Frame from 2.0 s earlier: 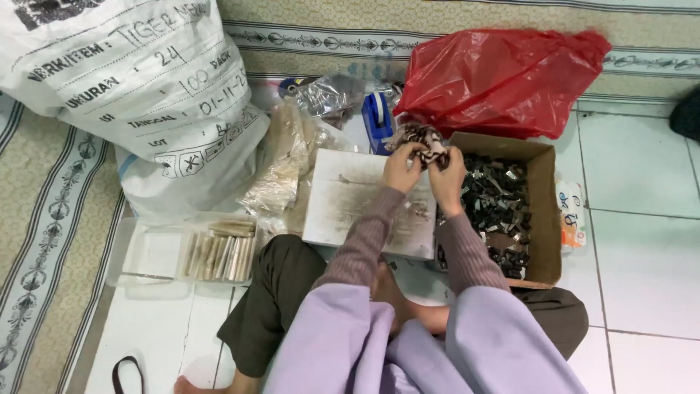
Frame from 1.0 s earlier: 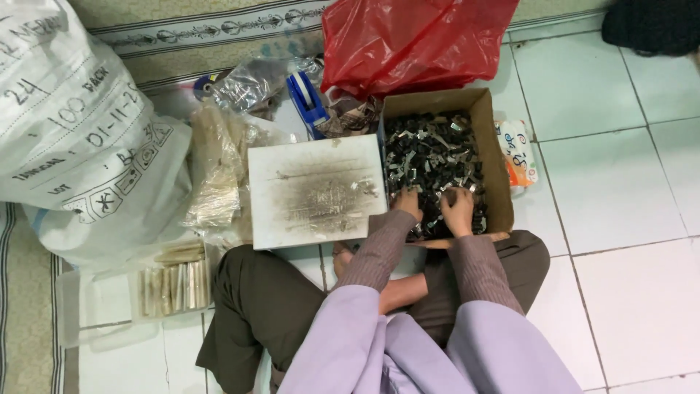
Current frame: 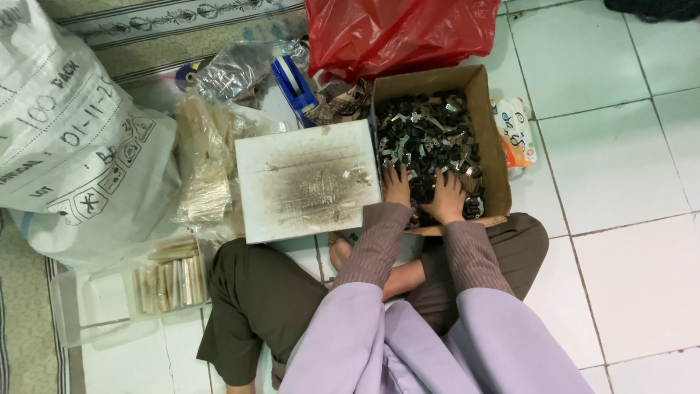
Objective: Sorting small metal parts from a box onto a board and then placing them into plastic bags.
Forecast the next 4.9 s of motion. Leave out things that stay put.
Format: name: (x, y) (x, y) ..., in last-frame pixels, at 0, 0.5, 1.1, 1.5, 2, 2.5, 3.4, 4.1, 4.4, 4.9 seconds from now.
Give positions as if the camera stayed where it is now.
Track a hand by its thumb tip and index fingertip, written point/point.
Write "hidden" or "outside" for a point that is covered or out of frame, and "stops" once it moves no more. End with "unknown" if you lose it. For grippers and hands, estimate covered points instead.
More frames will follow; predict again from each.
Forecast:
left hand: (398, 187)/(402, 163) (418, 222)/(409, 219) (419, 213)/(413, 208) (411, 221)/(411, 188) (402, 205)/(404, 206) (421, 182)/(416, 173) (409, 200)/(411, 193) (412, 200)/(407, 190) (416, 194)/(414, 196) (427, 180)/(422, 178)
right hand: (423, 207)/(439, 169) (420, 208)/(421, 208) (422, 207)/(427, 198) (424, 210)/(423, 189) (416, 193)/(421, 185) (437, 179)/(435, 173) (437, 183)/(436, 181) (433, 185)/(432, 183) (434, 184)/(433, 182) (432, 182)/(433, 172)

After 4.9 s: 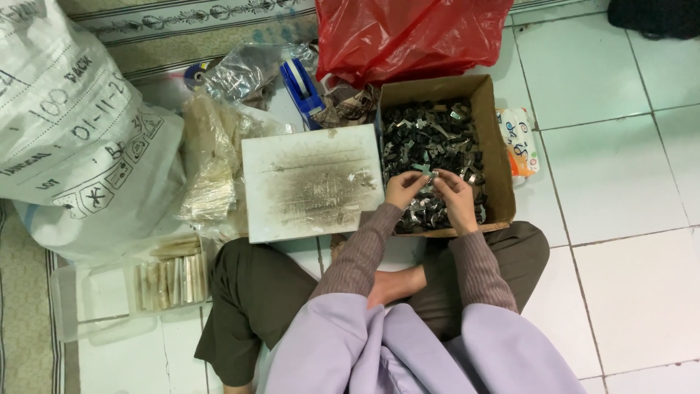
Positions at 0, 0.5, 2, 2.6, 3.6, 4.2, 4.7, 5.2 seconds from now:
small shiny metal part: (427, 172) (437, 175) (344, 173) hidden (348, 172) stops
left hand: (429, 178)/(424, 177) (426, 186)/(426, 187) (342, 179)/(336, 175) (340, 178)/(335, 174) (403, 212)/(404, 210) (415, 189)/(414, 187) (426, 183)/(423, 181) (426, 193)/(424, 186)
right hand: (434, 180)/(435, 170) (445, 179)/(444, 173) (354, 174)/(355, 170) (374, 168)/(373, 161) (426, 210)/(421, 196) (427, 189)/(427, 180) (432, 185)/(432, 179) (434, 188)/(434, 177)

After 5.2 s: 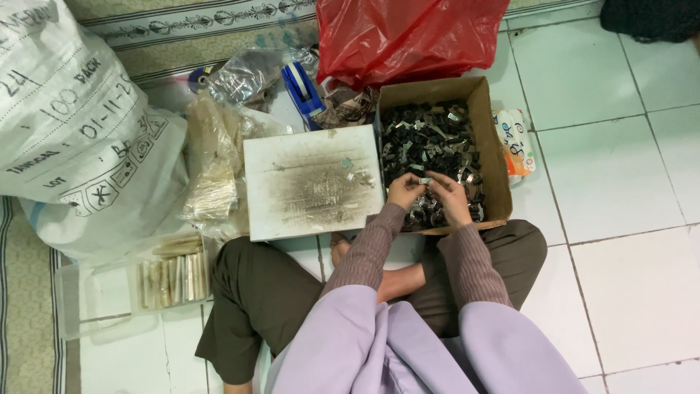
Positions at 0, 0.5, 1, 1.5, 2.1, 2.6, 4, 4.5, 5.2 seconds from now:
small shiny metal part: (424, 181) (402, 182) (328, 183) (326, 175) stops
left hand: (423, 188)/(421, 182) (401, 186)/(396, 177) (324, 186)/(319, 183) (323, 180)/(317, 175) (316, 183)/(307, 173) (412, 209)/(414, 194) (422, 193)/(417, 186) (413, 185)/(410, 184) (409, 185)/(408, 176)
right hand: (430, 182)/(430, 172) (405, 182)/(401, 178) (337, 190)/(335, 175) (338, 191)/(339, 176) (359, 183)/(358, 174) (411, 206)/(410, 201) (425, 186)/(422, 182) (425, 187)/(425, 183) (419, 191)/(421, 183)

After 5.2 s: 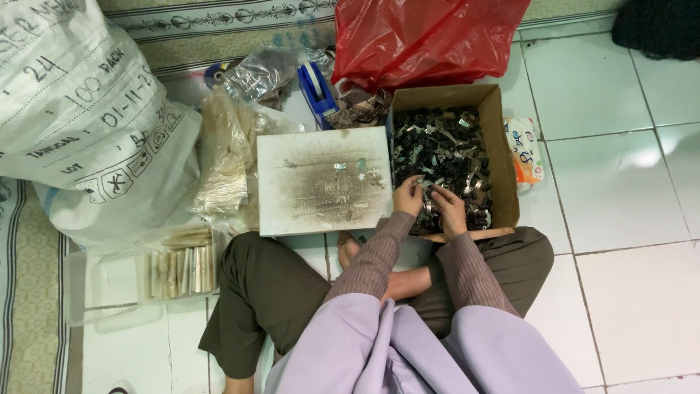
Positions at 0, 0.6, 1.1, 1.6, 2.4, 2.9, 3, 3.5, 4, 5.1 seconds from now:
small shiny metal part: (425, 184) (430, 187) (402, 179) (316, 171) (314, 172) (317, 171) (318, 170) (326, 171) stops
left hand: (422, 185)/(421, 177) (431, 189)/(424, 186) (404, 180)/(403, 178) (314, 174)/(312, 171) (318, 177)/(307, 164) (319, 173)/(310, 166) (320, 176)/(311, 166) (388, 176)/(386, 167) (418, 220)/(419, 213) (417, 210)/(415, 208)
right hand: (432, 192)/(434, 185) (437, 187)/(438, 183) (434, 182)/(434, 180) (331, 175)/(329, 170) (342, 170)/(344, 158) (331, 171)/(339, 167) (340, 167)/(342, 163) (432, 196)/(435, 191) (431, 216)/(427, 202) (435, 212)/(430, 204)

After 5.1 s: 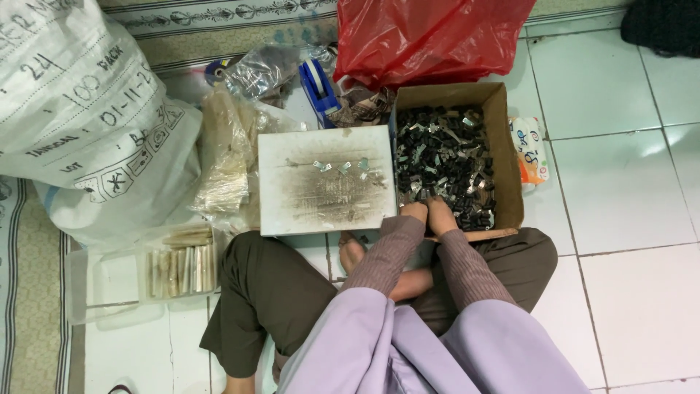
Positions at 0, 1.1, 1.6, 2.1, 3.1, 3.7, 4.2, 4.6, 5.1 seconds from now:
small shiny metal part: hidden (430, 188) (384, 178) (369, 179) (368, 186) stops
left hand: (414, 207)/(412, 205) (430, 182)/(430, 179) (361, 183)/(359, 181) (356, 185)/(352, 177) (443, 208)/(444, 201) (418, 215)/(418, 207) (417, 212)/(419, 201) (419, 206)/(418, 197) (424, 189)/(422, 186)
right hand: (432, 209)/(427, 201) (428, 194)/(431, 184) (387, 182)/(389, 174) (369, 183)/(371, 175) (443, 199)/(442, 197) (430, 219)/(432, 199) (427, 219)/(432, 198) (428, 217)/(432, 200) (433, 193)/(434, 187)

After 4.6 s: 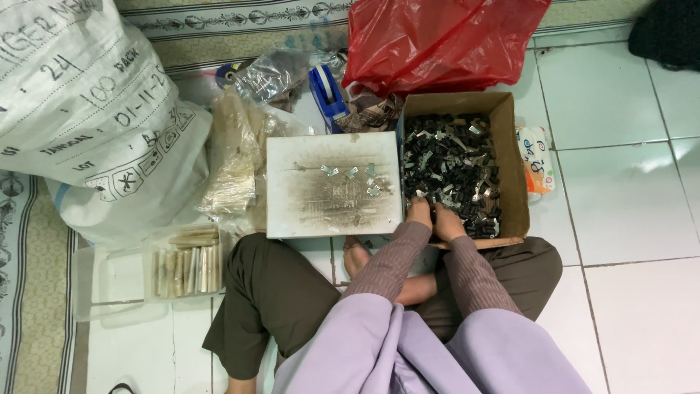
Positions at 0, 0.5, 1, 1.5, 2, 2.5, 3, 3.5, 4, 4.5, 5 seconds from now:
small shiny metal part: hidden (432, 197) (441, 193) (437, 193) (389, 188) (347, 196) stops
left hand: (422, 213)/(422, 204) (428, 197)/(426, 194) (436, 200)/(436, 191) (437, 202)/(439, 187) (393, 190)/(391, 187) (346, 200)/(343, 197) (346, 201)/(343, 194) (336, 199)/(334, 188) (438, 224)/(441, 214) (421, 226)/(419, 218) (424, 219)/(423, 214)
right hand: (431, 224)/(435, 208) (436, 201)/(438, 195) (445, 197)/(447, 190) (440, 197)/(442, 193) (411, 190)/(408, 190) (364, 185)/(365, 184) (350, 193)/(353, 191) (373, 177)/(371, 174) (440, 221)/(439, 216) (432, 228)/(431, 212) (427, 230)/(425, 222)

